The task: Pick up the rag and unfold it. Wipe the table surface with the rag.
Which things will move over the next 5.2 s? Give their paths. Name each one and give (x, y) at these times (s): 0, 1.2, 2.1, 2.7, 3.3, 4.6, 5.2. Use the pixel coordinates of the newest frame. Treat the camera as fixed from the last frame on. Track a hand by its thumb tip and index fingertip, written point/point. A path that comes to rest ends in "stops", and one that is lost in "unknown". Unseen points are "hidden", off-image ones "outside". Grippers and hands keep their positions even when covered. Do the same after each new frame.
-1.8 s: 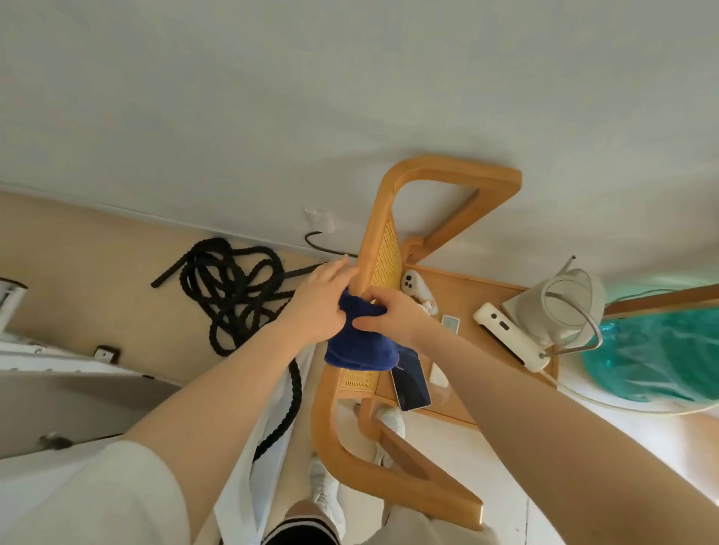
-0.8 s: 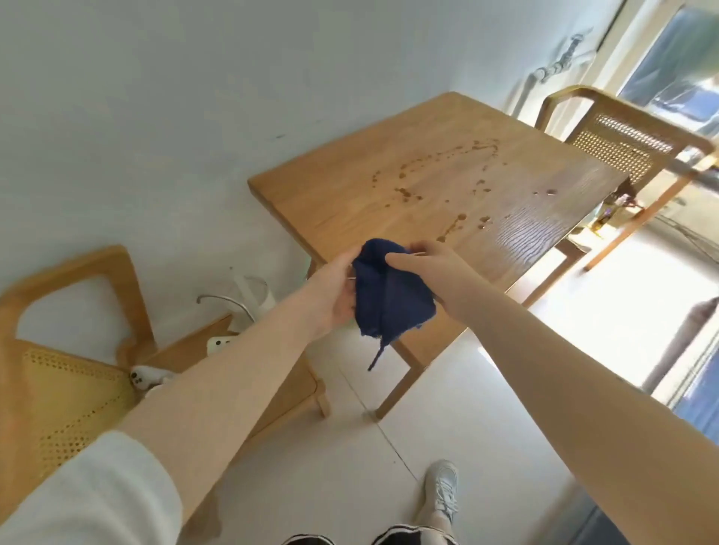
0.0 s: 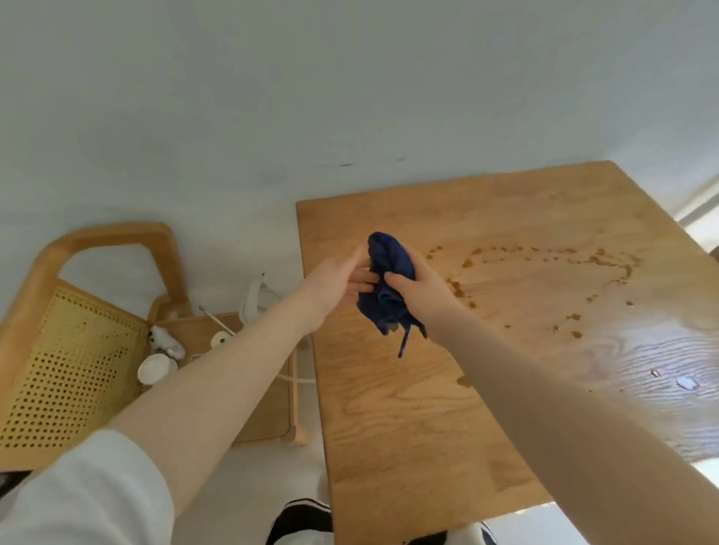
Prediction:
blue rag: (388, 283) (321, 232) (347, 211) (359, 222) (367, 230) (421, 225) (435, 244)
left hand: (363, 245)/(375, 261) (350, 283)/(305, 247) (350, 286)/(312, 248) (349, 283)/(321, 248) (348, 285)/(320, 249) (434, 273)/(380, 238) (434, 273)/(381, 238)
right hand: (386, 270)/(387, 239) (318, 250)/(312, 246) (323, 221)/(322, 206) (334, 232)/(333, 213) (346, 241)/(341, 222) (414, 239)/(391, 227) (432, 258)/(403, 248)

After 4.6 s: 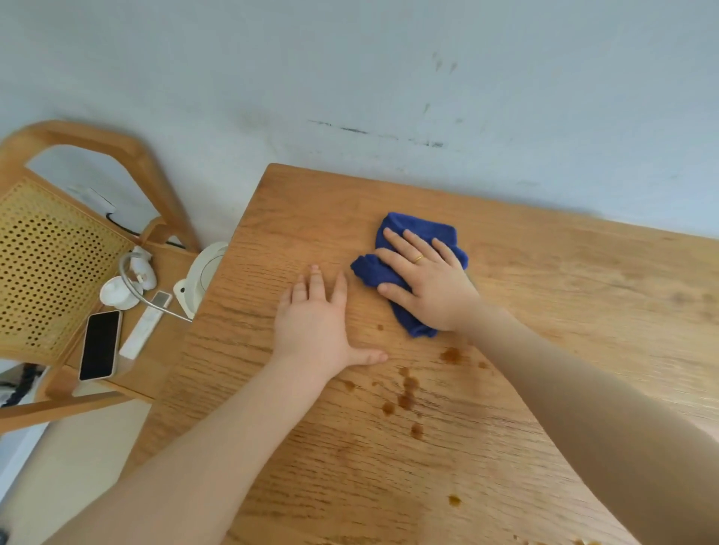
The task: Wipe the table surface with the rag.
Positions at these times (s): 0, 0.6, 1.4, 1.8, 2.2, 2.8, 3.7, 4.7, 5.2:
blue rag: (412, 265) (414, 306) (465, 219) (452, 242) (456, 290) (498, 286) (532, 243) (560, 295) (565, 308)
left hand: (390, 350)/(341, 260) (389, 351)/(343, 261) (390, 348)/(353, 251) (392, 348)/(354, 252) (390, 350)/(351, 256) (464, 346)/(436, 269) (471, 402)/(441, 277) stops
right hand: (378, 287)/(371, 248) (380, 336)/(369, 289) (430, 218)/(438, 191) (422, 254)/(422, 225) (427, 317)/(411, 280) (475, 312)/(452, 269) (492, 251)/(491, 219) (521, 301)/(525, 267) (531, 317)/(525, 278)

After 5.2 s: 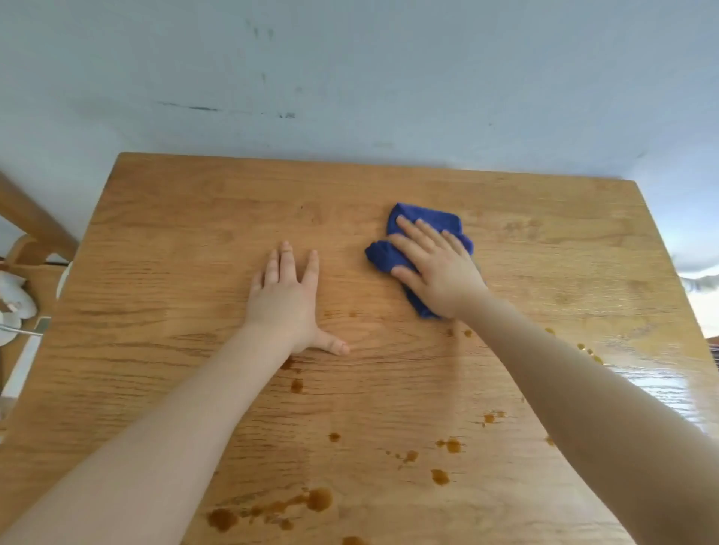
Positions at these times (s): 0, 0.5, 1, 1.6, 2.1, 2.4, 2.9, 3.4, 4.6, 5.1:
blue rag: (421, 252) (460, 244) (486, 254) (490, 254) (495, 251) (510, 206) (517, 215) (528, 239) (576, 228) (604, 244)
left hand: (352, 350)/(313, 243) (429, 351)/(396, 246) (452, 362)/(411, 251) (452, 363)/(411, 251) (451, 360)/(412, 250) (452, 357)/(413, 246) (449, 360)/(414, 248) (474, 363)/(454, 248) (499, 333)/(499, 251) (608, 315)/(548, 237)
right hand: (391, 264)/(389, 232) (438, 269)/(421, 233) (457, 280)/(443, 243) (461, 280)/(445, 245) (462, 265)/(454, 234) (477, 210)/(478, 184) (484, 220)/(482, 194) (497, 247)/(490, 218) (549, 239)/(532, 211) (587, 259)/(556, 230)

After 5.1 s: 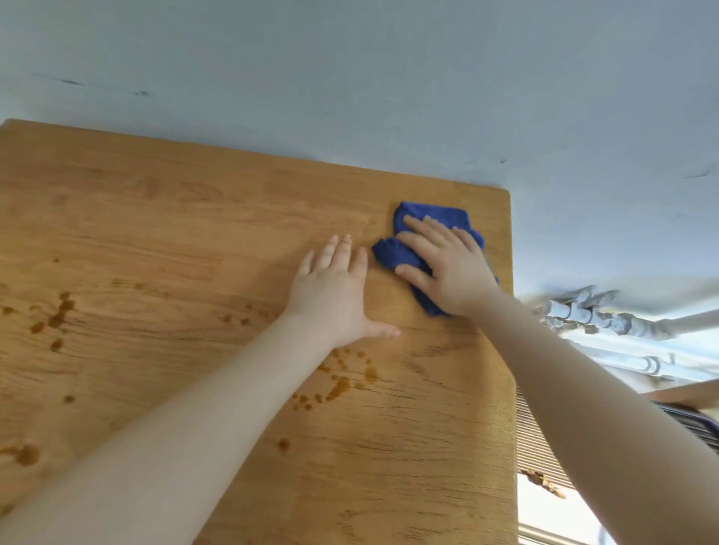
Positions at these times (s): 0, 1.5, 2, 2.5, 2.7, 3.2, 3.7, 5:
blue rag: (433, 252) (476, 350) (466, 356) (439, 351) (400, 397) (367, 393) (343, 364) (279, 320)
left hand: (401, 327)/(365, 237) (405, 413)/(370, 294) (322, 477)/(269, 351) (323, 481)/(268, 350) (323, 475)/(267, 347) (313, 475)/(271, 348) (218, 432)/(212, 313) (190, 412)/(182, 281)
right hand: (397, 264)/(397, 233) (439, 379)/(435, 340) (421, 376)/(417, 329) (389, 358)/(397, 317) (360, 425)/(359, 378) (321, 415)/(332, 363) (296, 373)/(312, 329) (239, 329)/(258, 279)

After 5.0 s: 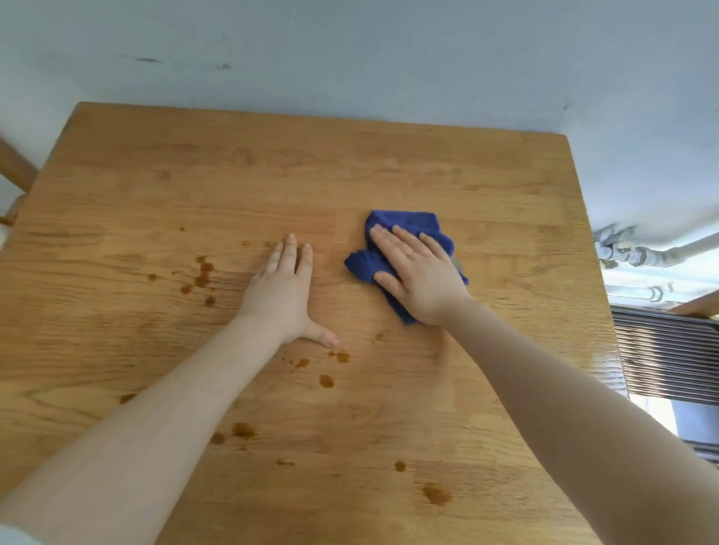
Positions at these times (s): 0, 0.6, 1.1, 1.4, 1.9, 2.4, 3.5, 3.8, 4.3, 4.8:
blue rag: (404, 258) (377, 257) (368, 267) (366, 245) (319, 230) (297, 219) (246, 213) (225, 261) (213, 243) (164, 259)
left hand: (341, 344)/(307, 236) (341, 343)/(299, 240) (343, 340)/(280, 247) (343, 339)/(282, 245) (228, 330)/(177, 238) (183, 338)/(154, 232) (187, 334)/(148, 227) (188, 332)/(106, 242) (191, 329)/(114, 245) (78, 322)/(52, 233)
right hand: (375, 269)/(375, 228) (353, 278)/(340, 241) (349, 297)/(329, 259) (330, 261)/(332, 223) (278, 239)/(289, 203) (259, 223)/(265, 191) (209, 226)/(209, 195) (196, 289)/(182, 249) (179, 260)/(176, 219) (126, 272)/(133, 230)

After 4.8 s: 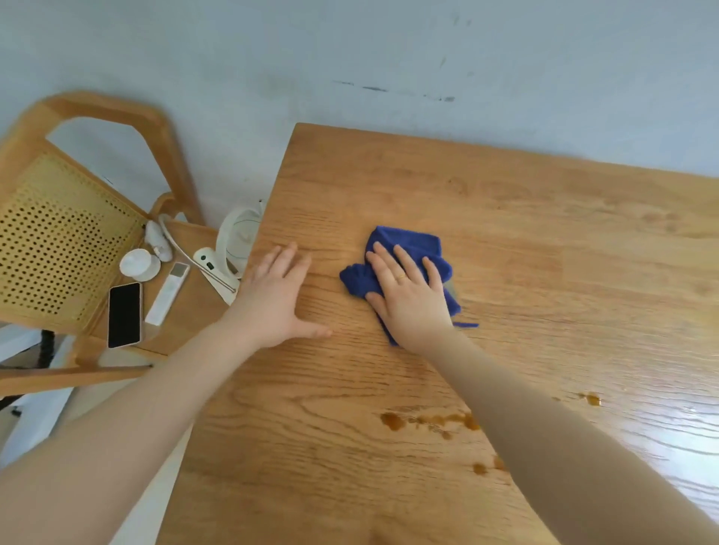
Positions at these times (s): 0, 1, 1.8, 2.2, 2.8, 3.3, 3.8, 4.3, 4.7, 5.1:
blue rag: (402, 278) (314, 225) (313, 239) (360, 281) (383, 291) (424, 311) (385, 312) (291, 327) (286, 277) (299, 321)
left hand: (336, 331)/(307, 243) (246, 301)/(220, 240) (259, 284)/(255, 232) (310, 360)/(271, 258) (309, 362)/(273, 260) (343, 380)/(328, 290) (324, 345)/(313, 294) (212, 370)/(227, 325) (168, 379)/(189, 328) (228, 410)/(231, 326)
right hand: (369, 287)/(372, 246) (279, 233)/(282, 203) (286, 251)/(282, 222) (337, 305)/(329, 269) (357, 311)/(351, 272) (392, 330)/(389, 290) (357, 337)/(347, 297) (251, 351)/(249, 308) (246, 289)/(252, 253) (272, 339)/(274, 295)

